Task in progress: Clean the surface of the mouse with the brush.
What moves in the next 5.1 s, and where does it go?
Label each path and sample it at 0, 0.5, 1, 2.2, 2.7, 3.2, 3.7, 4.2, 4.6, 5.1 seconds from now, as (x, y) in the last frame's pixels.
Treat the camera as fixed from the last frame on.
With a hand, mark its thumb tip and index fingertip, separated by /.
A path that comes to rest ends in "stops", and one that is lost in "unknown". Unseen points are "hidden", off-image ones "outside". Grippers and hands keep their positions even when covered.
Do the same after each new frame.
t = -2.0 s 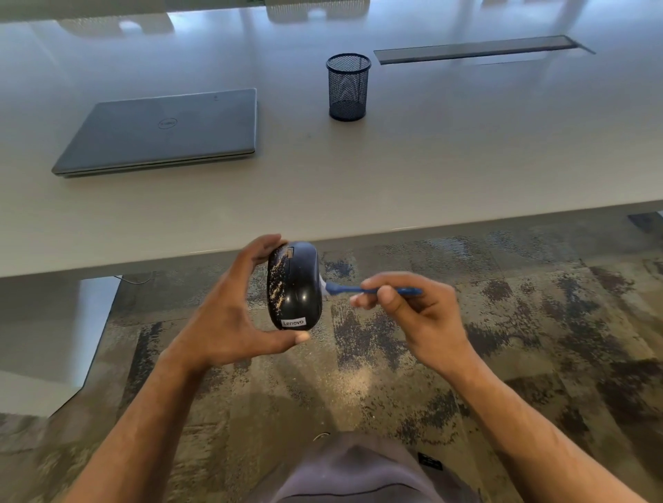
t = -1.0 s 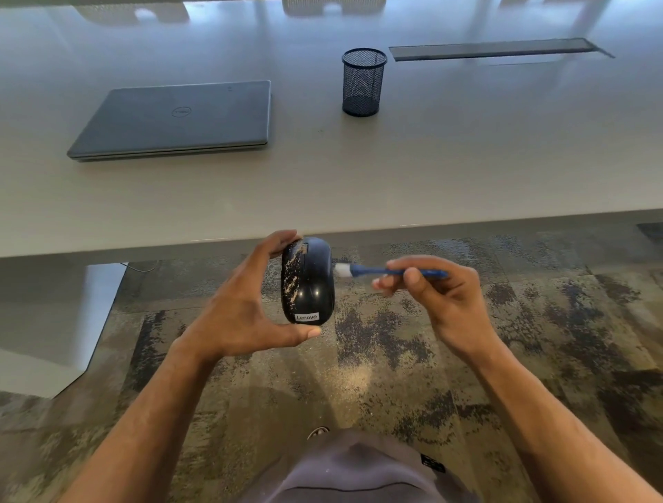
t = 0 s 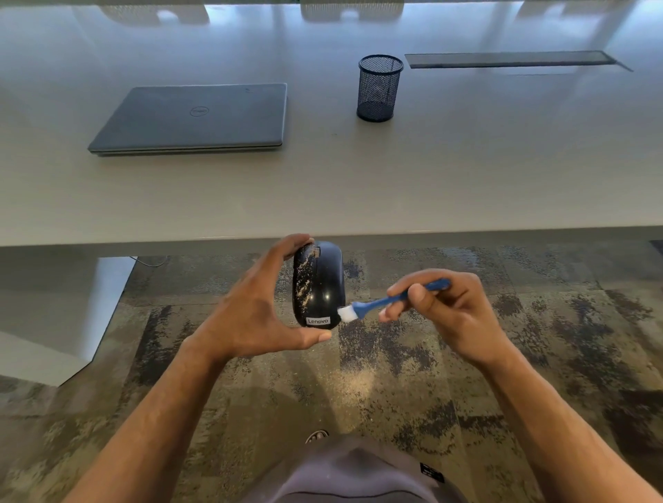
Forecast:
black Lenovo computer mouse: (318, 285) (327, 296) (330, 293) (340, 299) (341, 296) (337, 288) stops
small blue brush with white bristles: (393, 299) (400, 247) (400, 238) (384, 218) (399, 224) (376, 293) (393, 219) (340, 226) (315, 246) (300, 246)
left hand: (330, 341)/(313, 237) (336, 352)/(320, 249) (340, 348)/(326, 247) (348, 351)/(336, 252) (349, 350)/(337, 249) (347, 343)/(332, 241) (349, 349)/(336, 239) (351, 345)/(325, 227) (352, 344)/(321, 225) (352, 336)/(318, 225)
right hand: (403, 282)/(388, 281) (415, 240)/(400, 243) (404, 219)/(394, 237) (394, 197)/(389, 211) (408, 206)/(401, 218) (379, 270)/(375, 281) (407, 211)/(398, 215) (354, 223)/(347, 225) (330, 230)/(321, 240) (337, 220)/(312, 235)

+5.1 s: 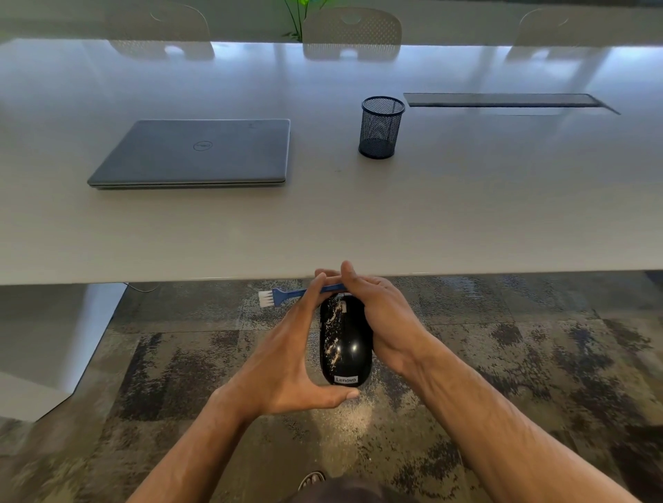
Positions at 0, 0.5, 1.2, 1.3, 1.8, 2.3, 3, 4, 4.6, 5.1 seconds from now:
black Lenovo computer mouse: (346, 339) (344, 330) (333, 311) (334, 310) (331, 309) (334, 310) (343, 314) (349, 314) (357, 300) (353, 309)
small blue brush with white bristles: (306, 292) (302, 282) (297, 268) (297, 268) (296, 267) (296, 268) (266, 268) (314, 316) (303, 345) (321, 352)
left hand: (361, 393)/(325, 271) (356, 384)/(331, 269) (348, 363)/(319, 259) (348, 362)/(319, 258) (345, 359)/(318, 257) (346, 351)/(316, 256) (288, 277)/(288, 264) (314, 319)/(309, 302) (306, 344)/(301, 335) (320, 353)/(314, 344)
right hand: (344, 265)/(317, 279) (342, 267)/(315, 273) (342, 347)/(339, 270) (342, 347)/(340, 271) (339, 329)/(340, 267) (345, 329)/(343, 269) (354, 333)/(355, 273) (362, 337)/(361, 272) (367, 321)/(373, 264) (364, 332)/(367, 273)

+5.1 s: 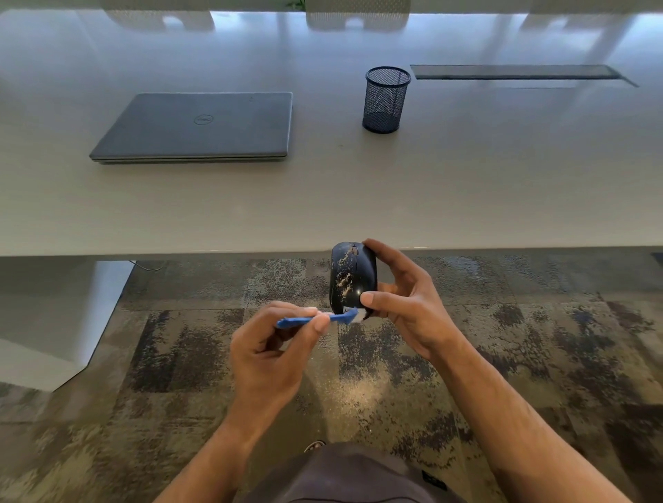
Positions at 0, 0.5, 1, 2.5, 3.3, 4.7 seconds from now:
black Lenovo computer mouse: (353, 281) (355, 284) (355, 284) (356, 308) (349, 310) (344, 311)
small blue brush with white bristles: (320, 318) (314, 328) (322, 343) (290, 316) (289, 302) (321, 298)
left hand: (319, 319)/(314, 311) (315, 324)/(309, 320) (328, 344)/(320, 345) (289, 308)/(285, 304) (286, 294)/(284, 289) (324, 288)/(320, 284)
right hand: (363, 303)/(368, 246) (365, 307)/(370, 249) (365, 304)/(370, 248) (369, 331)/(368, 266) (360, 335)/(361, 269) (352, 335)/(355, 268)

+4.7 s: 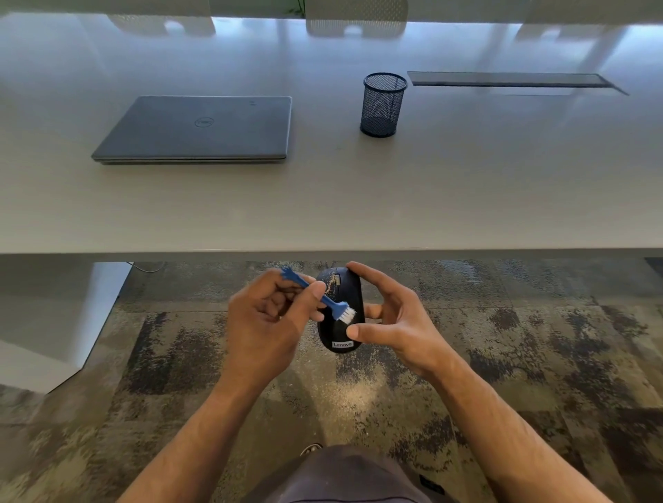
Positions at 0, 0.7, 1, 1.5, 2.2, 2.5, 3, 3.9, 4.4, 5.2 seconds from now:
black Lenovo computer mouse: (341, 309) (351, 307) (343, 311) (342, 307) (338, 303) (337, 302) (337, 304) (343, 298) (354, 291) (352, 288)
small blue brush with white bristles: (318, 295) (293, 291) (323, 301) (316, 290) (291, 271) (299, 271) (293, 275) (281, 268) (273, 283) (274, 275)
left hand: (321, 285)/(317, 280) (292, 284)/(291, 276) (325, 293)/(322, 287) (313, 278)/(312, 270) (288, 260)/(287, 253) (301, 262)/(298, 257) (290, 262)/(288, 260) (273, 256)/(272, 259) (263, 274)/(266, 273) (265, 271)/(267, 268)
right hand: (348, 332)/(351, 268) (358, 332)/(362, 269) (351, 333)/(355, 271) (350, 328)/(355, 267) (348, 325)/(349, 262) (347, 325)/(348, 263) (345, 326)/(348, 264) (353, 320)/(354, 260) (365, 312)/(361, 254) (365, 309)/(358, 253)

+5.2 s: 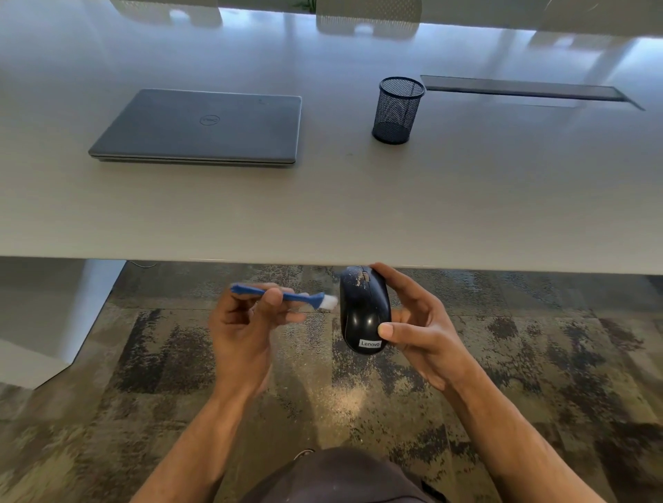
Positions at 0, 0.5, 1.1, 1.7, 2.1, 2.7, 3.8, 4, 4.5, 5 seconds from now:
black Lenovo computer mouse: (365, 309) (362, 308) (376, 298) (377, 292) (373, 290) (357, 301) (343, 321) stops
small blue brush with white bristles: (284, 296) (289, 274) (304, 292) (298, 306) (308, 325) (272, 302) (324, 295) (317, 285) (306, 282) (287, 271)
left hand: (274, 291)/(276, 288) (280, 267)/(280, 263) (299, 290)/(298, 283) (295, 304)/(296, 299) (301, 315)/(301, 309) (261, 297)/(262, 292) (328, 288)/(324, 286) (322, 278)/(319, 273) (314, 271)/(312, 266) (289, 261)/(288, 258)
right hand: (378, 334)/(371, 270) (378, 333)/(366, 269) (392, 321)/(382, 259) (390, 320)/(386, 254) (387, 318)/(379, 254) (371, 327)/(362, 262) (353, 346)/(353, 277) stops

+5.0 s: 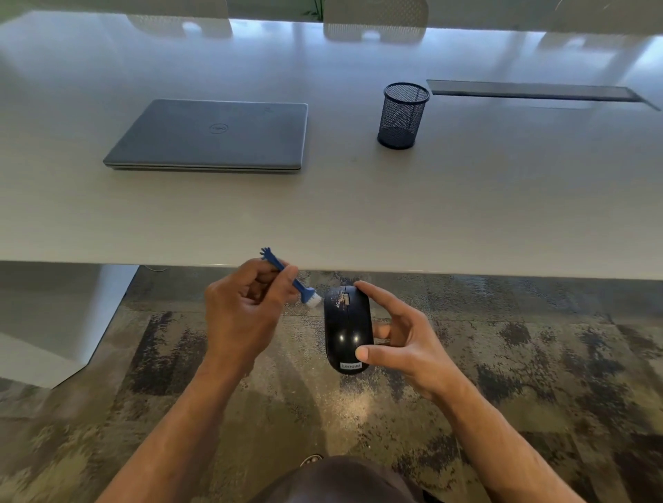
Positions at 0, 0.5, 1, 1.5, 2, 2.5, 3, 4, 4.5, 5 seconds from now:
small blue brush with white bristles: (290, 277) (296, 275) (298, 269) (298, 276) (286, 272) (302, 273) (302, 272) (306, 274) (312, 274) (319, 267)
left hand: (292, 267)/(290, 263) (296, 263)/(292, 263) (296, 258)/(292, 261) (294, 262)/(289, 267) (284, 261)/(280, 267) (302, 261)/(297, 267) (305, 260)/(300, 267) (305, 261)/(300, 267) (314, 262)/(310, 265) (318, 255)/(314, 260)

